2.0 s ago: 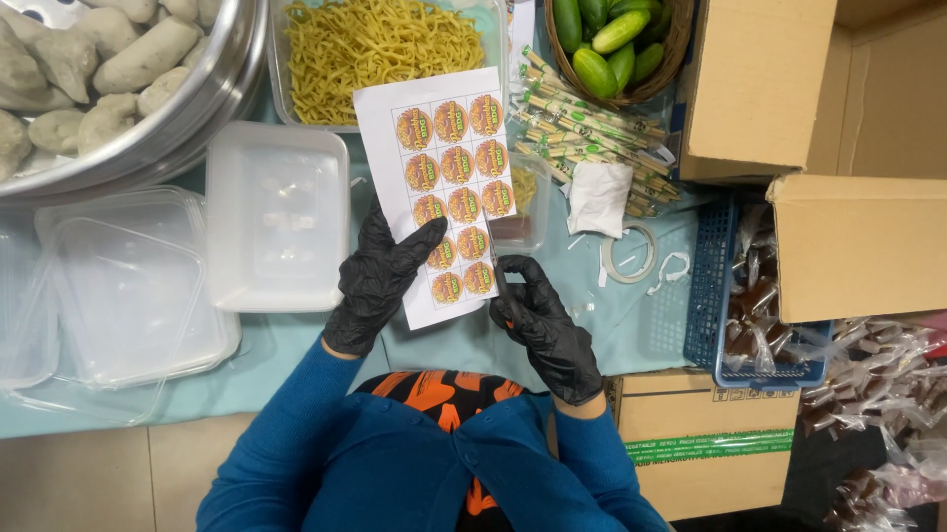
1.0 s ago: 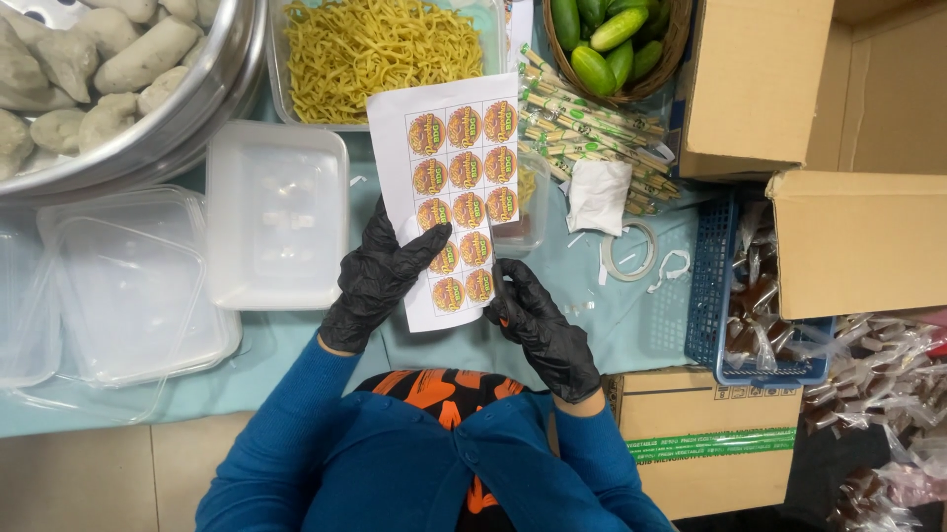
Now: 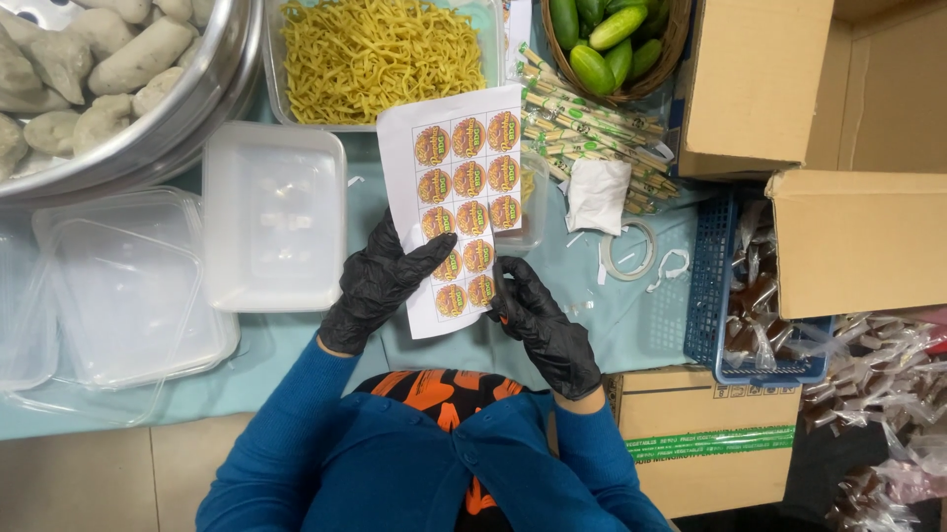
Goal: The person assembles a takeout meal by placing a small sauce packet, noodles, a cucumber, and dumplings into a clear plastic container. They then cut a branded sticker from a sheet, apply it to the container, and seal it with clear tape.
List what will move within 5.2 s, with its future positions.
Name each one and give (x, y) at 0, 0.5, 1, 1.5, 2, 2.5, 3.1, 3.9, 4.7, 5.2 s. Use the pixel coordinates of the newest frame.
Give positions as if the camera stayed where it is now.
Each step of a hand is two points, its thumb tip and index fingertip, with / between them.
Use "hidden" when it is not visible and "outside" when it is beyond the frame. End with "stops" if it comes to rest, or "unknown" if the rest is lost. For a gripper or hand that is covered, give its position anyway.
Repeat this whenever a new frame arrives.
white sheet of round stickers: (453, 207) (461, 209) (458, 209) (462, 213) (463, 215) (448, 182) (435, 188) stops
orange and black scissors: (497, 278) (501, 274) (498, 273) (497, 273) (498, 272) (526, 301) (515, 273) (508, 264) stops
single square logo sticker: (505, 213) (510, 214) (507, 215) (508, 218) (503, 215) (476, 221) (461, 226) stops
left hand: (434, 259)/(442, 229) (426, 250)/(452, 235) (432, 255)/(451, 229) (440, 261)/(452, 225) (444, 263)/(450, 216) (380, 200)/(373, 140) (400, 174)/(388, 107) (417, 179)/(396, 112) (435, 182)/(405, 122) (431, 178)/(410, 125)
right hand: (505, 311)/(511, 264) (502, 299)/(509, 258) (508, 300)/(505, 263) (505, 300)/(504, 264) (498, 302)/(497, 266) (517, 340)/(506, 303) (517, 307)/(503, 271) (503, 294)/(493, 267) stops

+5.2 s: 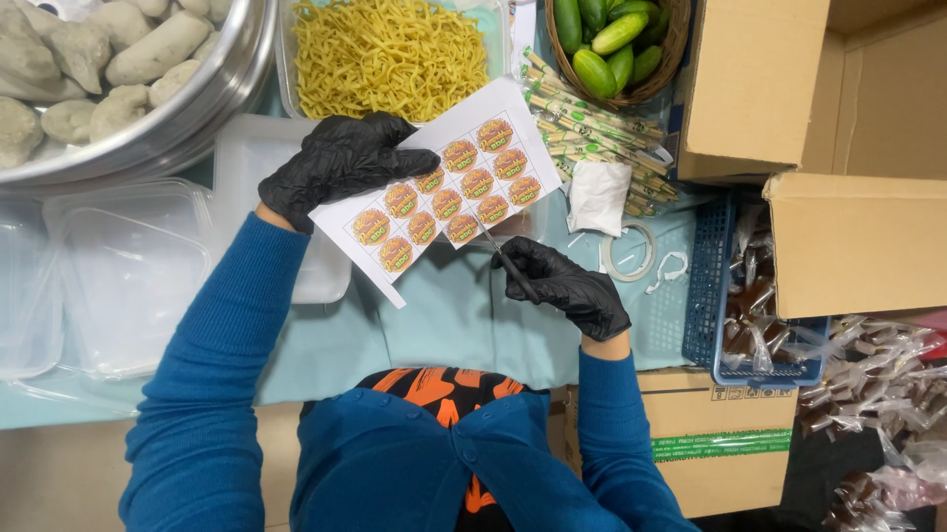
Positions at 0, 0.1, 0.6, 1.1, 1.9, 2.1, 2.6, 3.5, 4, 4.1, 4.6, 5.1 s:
white sheet of round stickers: (440, 192) (439, 192) (439, 192) (441, 190) (440, 190) (441, 190) (441, 186) (438, 205) (452, 198) (493, 169) outside outside
orange and black scissors: (507, 262) (507, 262) (507, 262) (503, 258) (503, 256) (502, 256) (500, 252) (576, 246) (574, 195) (619, 181) outside (635, 3)
single square logo sticker: (462, 228) (462, 228) (462, 231) (465, 227) (464, 227) (465, 226) hidden hidden hidden hidden (459, 201) (459, 201)
left hand: (438, 179)/(417, 127) (437, 178)/(417, 126) (432, 177)/(416, 122) (431, 177)/(420, 123) (439, 169)/(419, 132) (437, 168)/(418, 136) (436, 164)/(414, 145) (445, 189)/(426, 152) (444, 160)/(426, 145) (433, 132)/(424, 132) (405, 81)/(428, 95) (422, 111)/(436, 103)
right hand: (506, 296)/(497, 264) (508, 295)/(499, 263) (501, 291)/(492, 261) (502, 289)/(491, 257) (500, 284)/(488, 253) (496, 282)/(486, 252) (500, 278)/(490, 250) (562, 235)/(562, 216) (532, 193)/(575, 158) (566, 170)/(624, 142) outside (580, 36)/(638, 11)

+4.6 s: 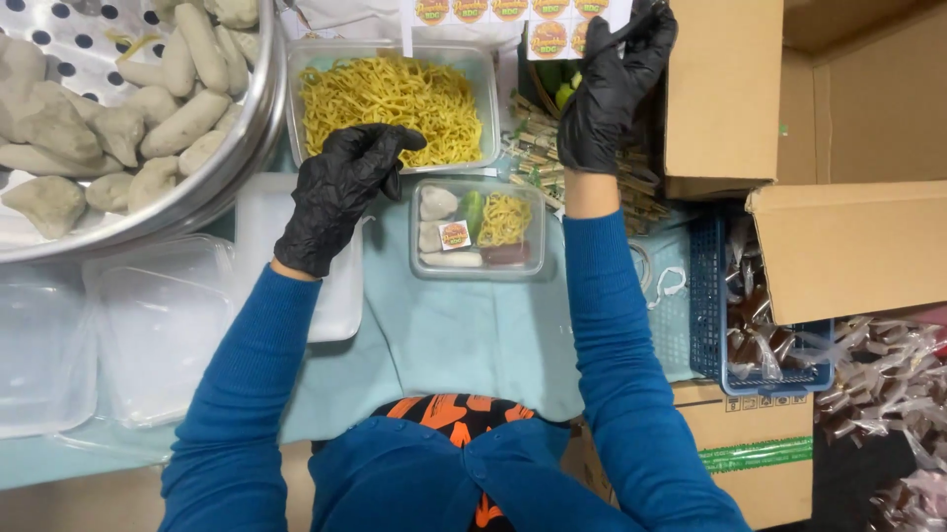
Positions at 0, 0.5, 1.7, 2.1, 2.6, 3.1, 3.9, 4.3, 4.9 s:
white sheet of round stickers: (515, 15) (424, 19) stops
orange and black scissors: (636, 30) (605, 42) (558, 237) stops
single square logo sticker: (454, 235) (454, 235) (454, 235) (454, 235) (454, 235) (459, 230) (456, 227) (472, 225) (483, 221)
roll of clear tape: (638, 275) (638, 275) (638, 275) (638, 275) (638, 275) (638, 275) (632, 263) (630, 265) (670, 252)
left hand: (399, 131)/(421, 141) (417, 154)/(429, 146) (451, 246)/(450, 210) (451, 247)/(451, 213) (451, 246)/(452, 212) (451, 247)/(451, 213) (451, 241)/(452, 209) (464, 237)/(470, 204) (477, 228)/(480, 194)
right hand: (602, 30)/(664, 8) (557, 75)/(608, 49) (557, 249)/(560, 238) (567, 223)/(578, 215) (537, 225)/(553, 198) (543, 227)/(551, 194) (616, 265)/(618, 252) (616, 290)/(621, 282) (687, 267)/(679, 261)

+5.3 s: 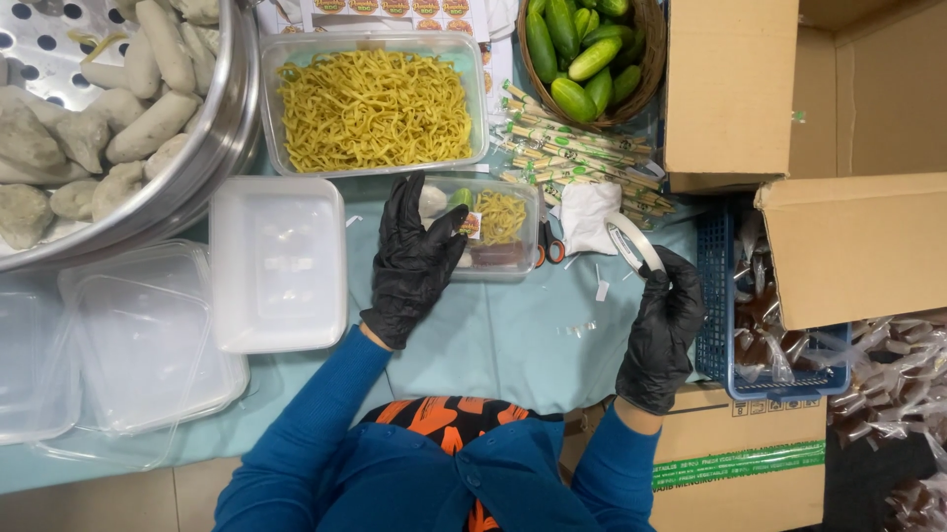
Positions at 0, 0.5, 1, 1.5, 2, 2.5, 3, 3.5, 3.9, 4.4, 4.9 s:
roll of clear tape: (633, 245) (595, 256) (558, 268) (549, 269) (540, 273) (535, 278) (496, 290) (483, 300) (452, 348) stops
left hand: (463, 237)/(466, 203) (474, 257)/(475, 221) (497, 275)/(499, 245) (496, 271)/(497, 245) (499, 266)/(493, 245) (497, 264)/(489, 250) (462, 263)/(459, 257) (452, 260)/(447, 251) (455, 299)/(450, 284) (451, 292)/(447, 275) (444, 284)/(440, 265)
right hand: (659, 265)/(651, 254) (645, 275)/(633, 264) (609, 276)/(595, 264) (600, 274)/(585, 270) (580, 284)/(574, 272) (574, 291)/(564, 282) (521, 300)/(514, 285) (518, 310)/(507, 305) (464, 279)/(463, 236) (455, 273)/(452, 230) (460, 275)/(463, 229)

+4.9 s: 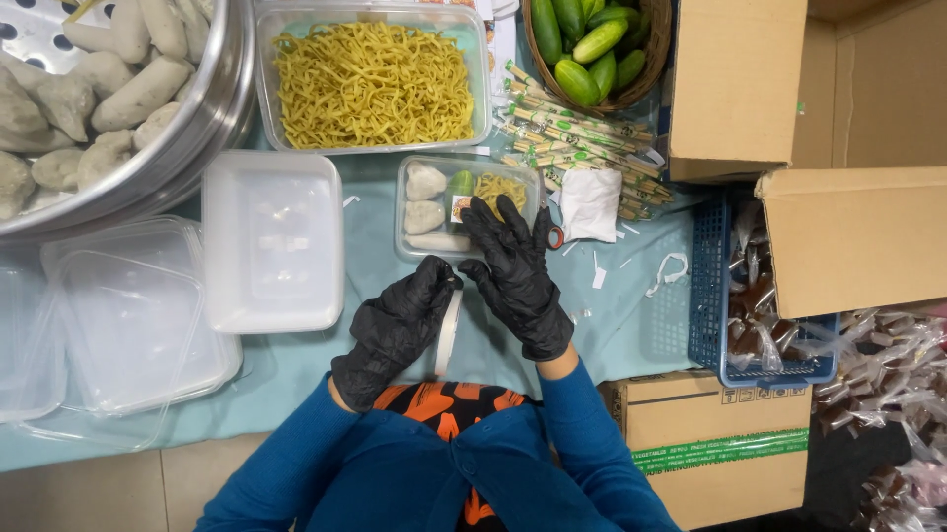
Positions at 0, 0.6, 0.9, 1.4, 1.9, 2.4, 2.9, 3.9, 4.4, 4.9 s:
roll of clear tape: (447, 331) (442, 292) (445, 285) (437, 292) (436, 293) (437, 294) (434, 297) (430, 283) (476, 261) (551, 233)
left hand: (443, 269)/(439, 250) (433, 246)/(428, 226) (421, 231)/(426, 227) (418, 236)/(424, 237) (416, 240)/(421, 234) (418, 242)/(422, 235) (423, 245)/(421, 234) (408, 232)/(409, 225) (410, 223)/(405, 221) (438, 204)/(428, 206)
right hand: (459, 261)/(463, 214) (465, 343)/(466, 302) (451, 340)/(454, 297) (443, 265)/(457, 213) (447, 259)/(456, 210) (450, 256)/(458, 211) (451, 255)/(458, 212) (445, 343)/(440, 299) (501, 293)/(489, 271) (553, 234)/(563, 227)

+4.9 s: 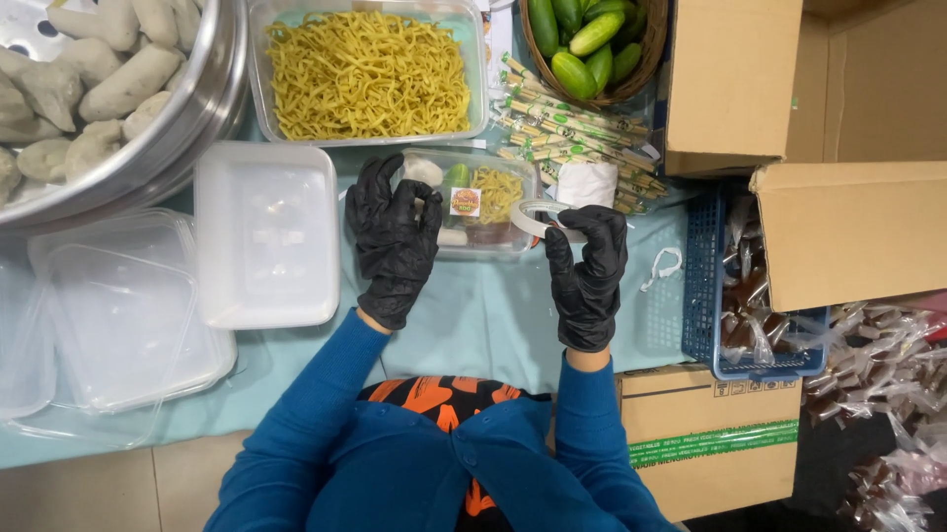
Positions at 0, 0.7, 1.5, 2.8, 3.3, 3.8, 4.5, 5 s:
roll of clear tape: (550, 222) (546, 214) (540, 202) (553, 197) (550, 194) (548, 198) (547, 206) (563, 207)
left hand: (437, 194)/(426, 195) (443, 192)/(430, 194) (443, 191)/(422, 169) (443, 219)/(459, 200) (450, 236)/(471, 197) (456, 239)/(481, 199) (471, 239)/(486, 200) (492, 224)/(493, 184)
right hand: (553, 223)/(563, 216) (543, 214)/(546, 209) (535, 213)/(540, 206) (528, 174)/(535, 157) (514, 176)/(529, 157) (518, 179)/(521, 164) (517, 186)/(524, 172) (540, 184)/(542, 169)

